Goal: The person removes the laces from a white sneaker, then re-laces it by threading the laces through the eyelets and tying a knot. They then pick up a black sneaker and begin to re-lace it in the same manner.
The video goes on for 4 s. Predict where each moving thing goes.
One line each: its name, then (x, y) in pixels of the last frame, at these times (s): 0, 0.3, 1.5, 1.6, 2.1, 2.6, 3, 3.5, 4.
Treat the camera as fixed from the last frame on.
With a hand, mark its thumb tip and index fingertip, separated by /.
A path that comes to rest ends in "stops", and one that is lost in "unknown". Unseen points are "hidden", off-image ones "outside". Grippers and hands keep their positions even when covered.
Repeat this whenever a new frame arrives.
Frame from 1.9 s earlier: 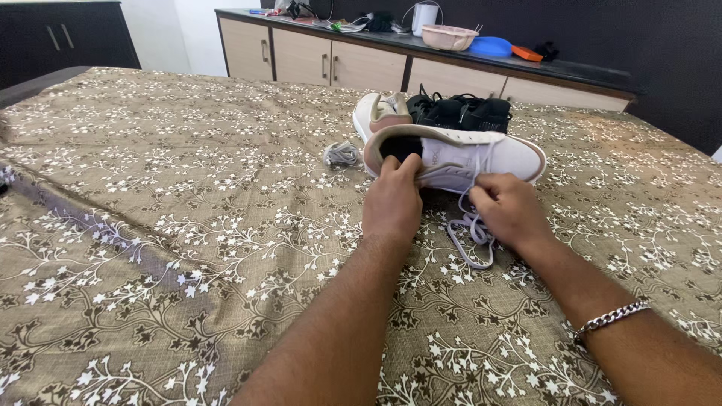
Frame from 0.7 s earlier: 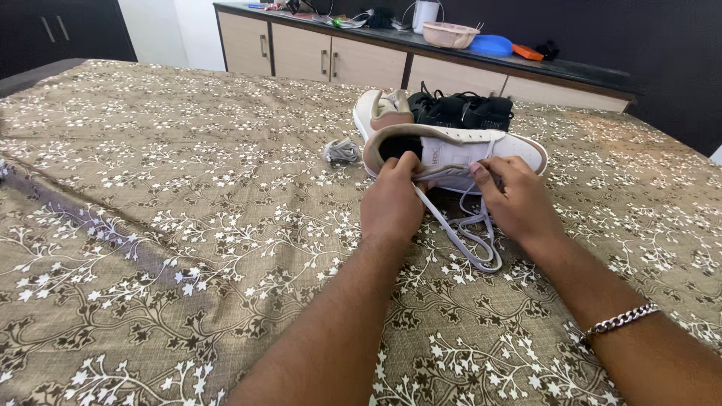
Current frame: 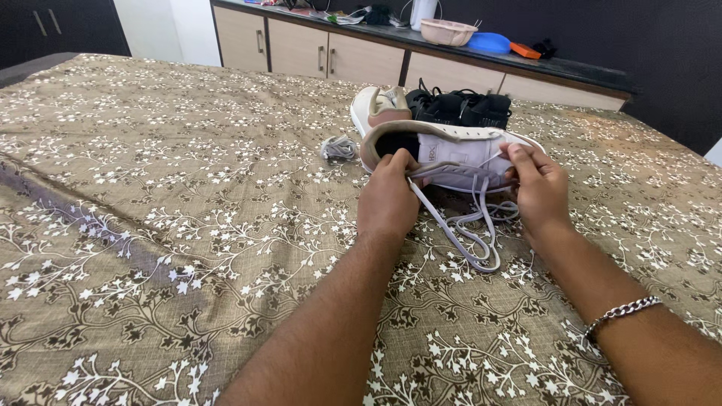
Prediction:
right hand: (514, 150)/(499, 149) (485, 170)/(480, 158) (508, 154)/(506, 154) (517, 149)/(518, 149) (485, 166)/(487, 164) (546, 141)/(543, 140) (551, 140)/(563, 143) (465, 189)/(472, 161) (484, 173)/(488, 161)

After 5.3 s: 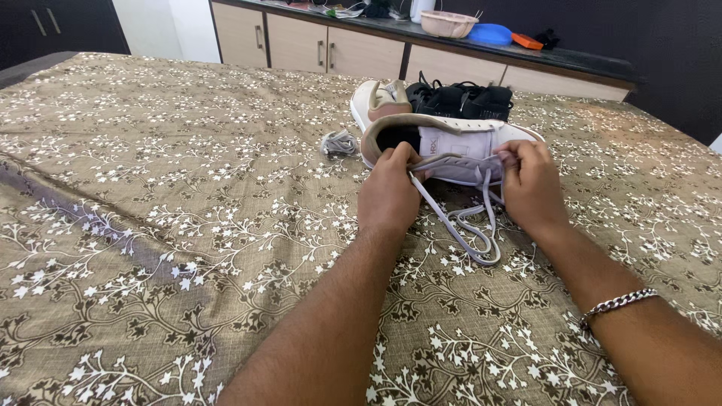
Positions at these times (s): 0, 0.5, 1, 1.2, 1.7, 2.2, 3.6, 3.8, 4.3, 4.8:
right hand: (504, 153)/(502, 152) (485, 169)/(494, 150) (501, 153)/(499, 153) (517, 143)/(517, 147) (490, 163)/(487, 158) (526, 141)/(520, 143) (534, 131)/(531, 132) (492, 166)/(498, 160) (515, 151)/(517, 151) (563, 136)/(561, 138)

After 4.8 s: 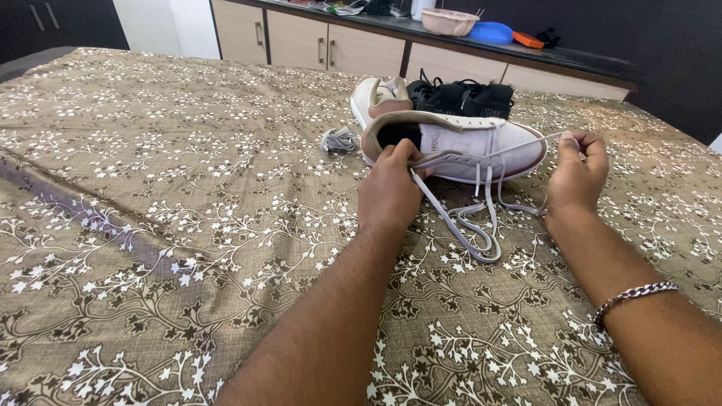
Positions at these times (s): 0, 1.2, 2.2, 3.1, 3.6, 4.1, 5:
right hand: (566, 134)/(564, 136) (495, 162)/(489, 155) (497, 162)/(496, 160) (488, 160)/(492, 156) (510, 144)/(521, 148) (562, 137)/(570, 137) (489, 155)/(497, 164)

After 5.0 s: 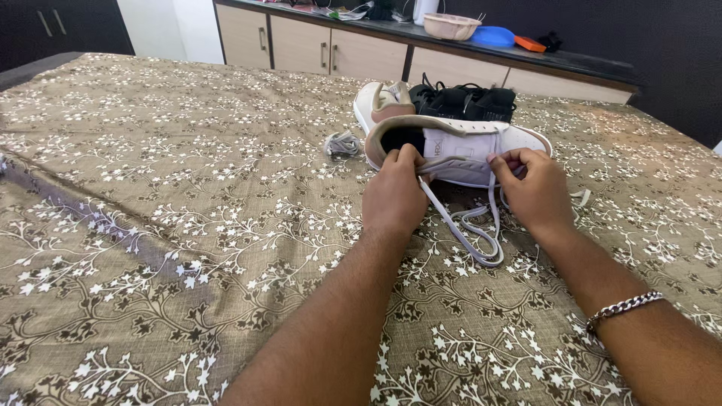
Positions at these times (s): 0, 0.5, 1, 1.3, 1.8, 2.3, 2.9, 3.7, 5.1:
right hand: (491, 159)/(498, 168) (490, 157)/(489, 168) (505, 155)/(497, 160) (503, 151)/(502, 152) (497, 165)/(491, 170) (497, 154)/(500, 167) (492, 162)/(494, 159) (500, 151)/(505, 153) (481, 163)/(490, 156)

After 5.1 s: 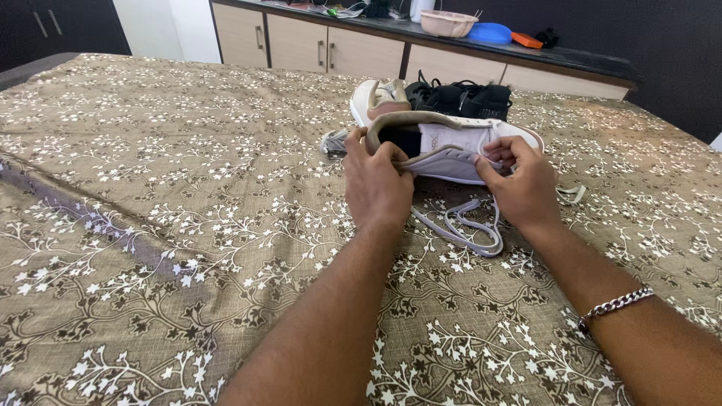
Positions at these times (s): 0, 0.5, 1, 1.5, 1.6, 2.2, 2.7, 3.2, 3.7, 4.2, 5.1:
left hand: (413, 174)/(402, 163) (411, 176)/(372, 120) (406, 172)/(370, 137) (409, 173)/(373, 130) (408, 173)/(373, 133) (414, 174)/(370, 127) (411, 169)/(370, 130) (414, 172)/(371, 118) stops
right hand: (477, 160)/(486, 153) (492, 151)/(494, 150) (478, 164)/(475, 161) (486, 163)/(485, 166) (480, 162)/(486, 157) (484, 156)/(486, 142) (488, 156)/(487, 144) (490, 152)/(488, 147) (492, 152)/(500, 148) (484, 156)/(491, 156) (466, 181)/(472, 176)

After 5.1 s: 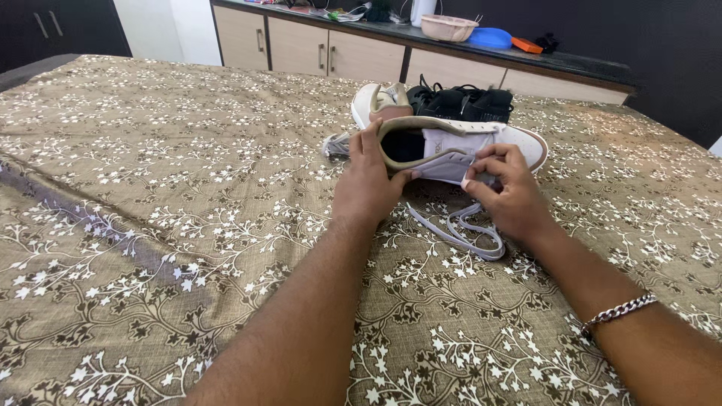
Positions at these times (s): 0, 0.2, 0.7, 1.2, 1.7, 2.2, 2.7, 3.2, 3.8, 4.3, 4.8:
right hand: (467, 185)/(473, 180) (479, 163)/(487, 166) (496, 154)/(495, 154) (474, 173)/(474, 182) (480, 159)/(482, 151) (484, 164)/(487, 168) (477, 161)/(483, 155) (494, 156)/(512, 158) (631, 156)/(593, 137) (558, 140)/(541, 148) (492, 159)/(487, 146)

